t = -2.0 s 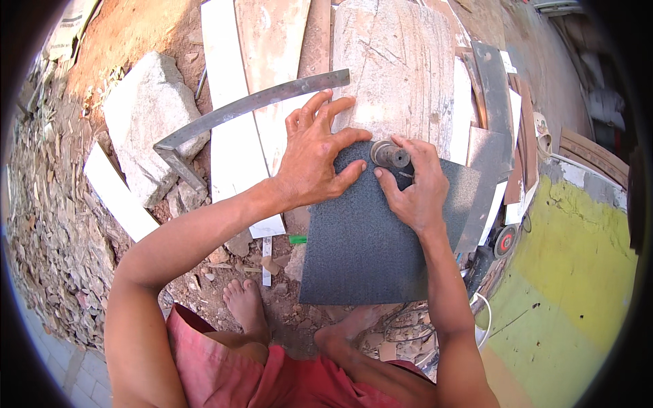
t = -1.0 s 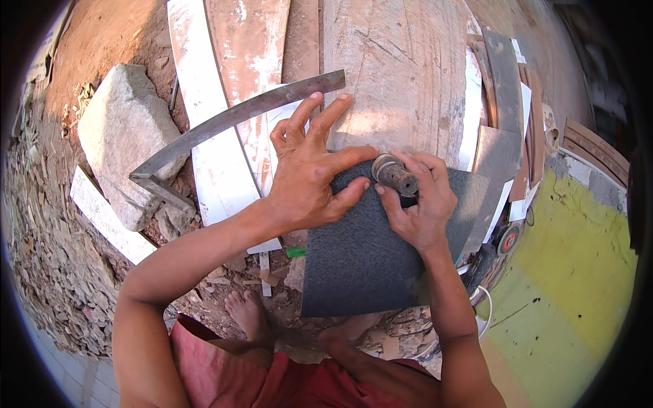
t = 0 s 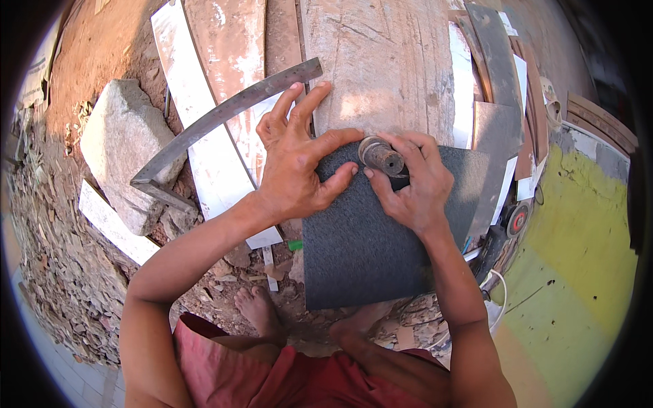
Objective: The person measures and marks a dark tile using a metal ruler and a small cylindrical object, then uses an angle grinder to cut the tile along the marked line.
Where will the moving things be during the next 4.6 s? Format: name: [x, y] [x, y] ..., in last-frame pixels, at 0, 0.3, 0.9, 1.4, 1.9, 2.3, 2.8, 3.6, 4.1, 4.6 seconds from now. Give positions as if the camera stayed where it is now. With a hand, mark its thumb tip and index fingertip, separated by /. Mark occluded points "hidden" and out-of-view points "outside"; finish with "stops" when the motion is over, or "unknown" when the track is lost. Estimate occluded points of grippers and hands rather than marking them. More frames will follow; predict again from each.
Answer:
small cylindrical metal piece: [381, 156] [379, 154] [376, 151] [376, 151] [371, 146] [369, 150] [374, 147] [371, 144] [369, 140] hidden
thin metal marking nail: hidden hidden hidden [409, 137] [392, 143] hidden hidden hidden [373, 151] [370, 149]
left hand: [347, 167]/[355, 138] [344, 164]/[353, 127] [349, 165]/[374, 109] [363, 164]/[384, 113] [359, 158]/[365, 126] [358, 165]/[366, 132] [361, 161]/[370, 129] [361, 157]/[367, 125] [360, 149]/[365, 119] [361, 135]/[358, 119]
right hand: [374, 169]/[386, 134] [374, 168]/[389, 130] [414, 162]/[421, 137] [420, 155]/[418, 137] [401, 154]/[402, 145] [382, 148]/[388, 144] [375, 157]/[380, 150] [376, 148]/[381, 145] [379, 156]/[382, 153] [376, 156]/[379, 150]

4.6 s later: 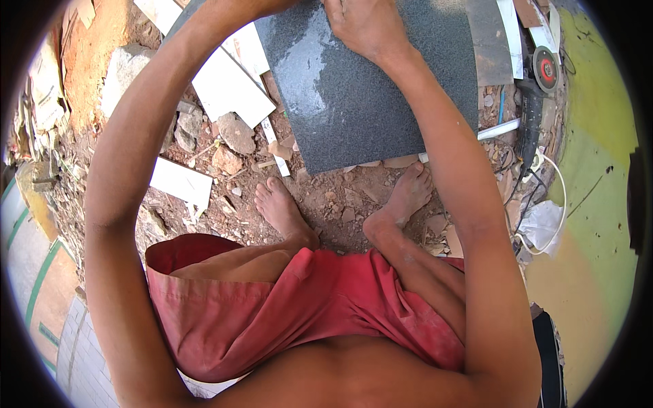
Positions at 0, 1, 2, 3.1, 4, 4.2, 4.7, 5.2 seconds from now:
right hand: outside outside [319, 4]/[325, 1] [326, 1]/[334, 1] outside outside outside outside

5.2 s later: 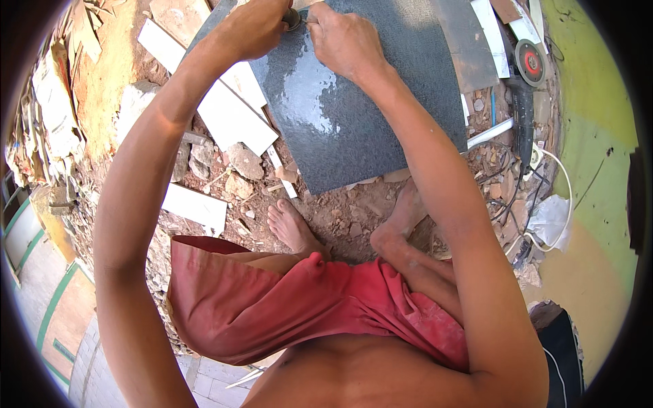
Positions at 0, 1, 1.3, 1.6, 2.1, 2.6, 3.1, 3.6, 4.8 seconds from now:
small cylindrical metal piece: [292, 18] [297, 25] [298, 26] [292, 20] [295, 21] [298, 16] [279, 19] [301, 16] [294, 16]
thin metal marking nail: [306, 21] hidden hidden hidden [310, 24] [329, 3] [275, 66] hidden hidden
left hand: [280, 18]/[278, 9] [283, 20]/[278, 6] [278, 17]/[276, 8] [276, 15]/[273, 8] [281, 17]/[281, 6] [283, 18]/outside [256, 55]/[275, 63] [264, 32]/[262, 37] [267, 51]/[270, 42]
right hand: [309, 26]/[315, 25] [296, 34]/[305, 32] [314, 31]/[322, 28] [309, 12]/[312, 9] [319, 22]/[321, 19] [340, 7]/[338, 3] [281, 65]/[298, 48] [304, 34]/[309, 9] [293, 33]/[302, 8]

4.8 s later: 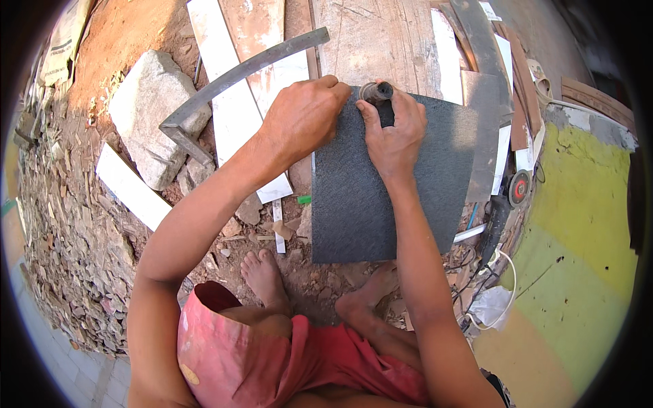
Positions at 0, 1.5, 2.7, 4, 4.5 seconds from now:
small cylindrical metal piece: [375, 93] [421, 193] [381, 98] [375, 97] [374, 94]
thin metal marking nail: hidden [287, 115] [338, 85] hidden [347, 100]
left hand: [327, 109]/[334, 100] [275, 125]/[275, 120] [320, 90]/[327, 84] [343, 103]/[349, 95] [335, 112]/[338, 105]
right hand: [360, 105]/[380, 85] [414, 203]/[417, 178] [369, 115]/[381, 86] [366, 112]/[378, 86] [362, 109]/[376, 84]

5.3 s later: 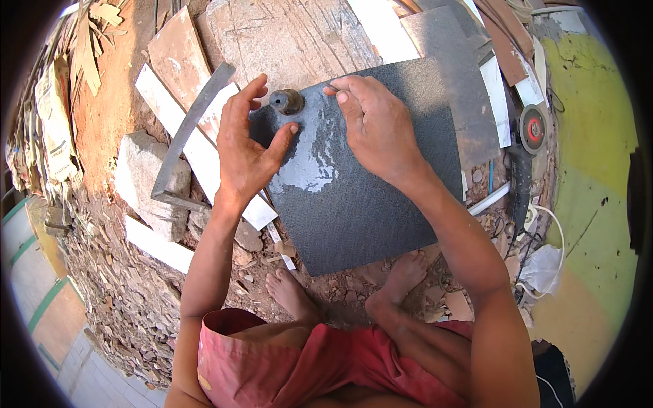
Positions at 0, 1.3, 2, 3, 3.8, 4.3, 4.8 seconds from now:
thin metal marking nail: [333, 87] hidden hidden hidden [312, 105] stops
left hand: [291, 126]/[267, 83] [296, 119]/[285, 89] [298, 117]/[285, 87] [297, 117]/[285, 87] [298, 114]/[292, 76] [292, 112]/[289, 85] [293, 111]/[289, 84]
right hand: [341, 96]/[339, 92] [306, 99]/[316, 94] [314, 110]/[321, 101] [306, 93]/[315, 90] [321, 109]/[328, 111] [310, 112]/[317, 108] [319, 108]/[324, 105]

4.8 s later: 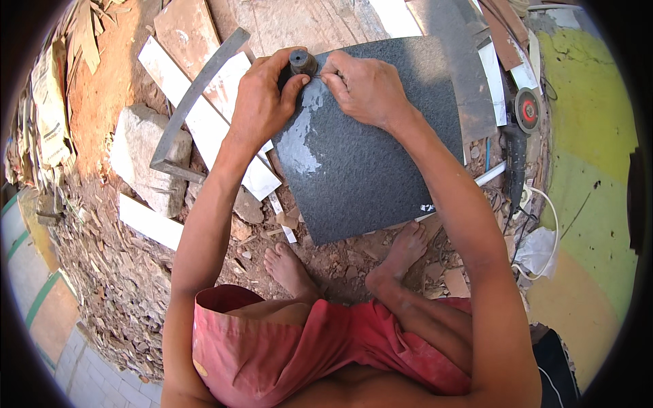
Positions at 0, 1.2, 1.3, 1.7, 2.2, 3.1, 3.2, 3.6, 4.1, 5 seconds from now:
small cylindrical metal piece: [303, 62] [231, 151] [229, 151] [229, 154] stops
angle grinder with red-centred disc: [517, 143] [517, 143] [518, 137] [517, 125] [523, 151] [463, 118] [472, 121] [432, 109] [398, 114] [356, 132]
left hand: [304, 75]/[302, 50] [236, 158]/[229, 140] [233, 162]/[227, 139] [247, 138]/[242, 126] [421, 228]/[421, 194] [427, 247]/[414, 192] [426, 263]/[421, 203] [416, 240]/[418, 197] [393, 244]/[403, 194] [370, 232]/[389, 223]
right hand: [329, 75]/[334, 73] [484, 194]/[487, 189] [503, 186]/[513, 179] [504, 161]/[520, 151] [533, 186]/[504, 134] [438, 182]/[437, 111] [459, 178]/[447, 115] [407, 160]/[400, 112] [367, 147]/[371, 129] [316, 149]/[333, 153]

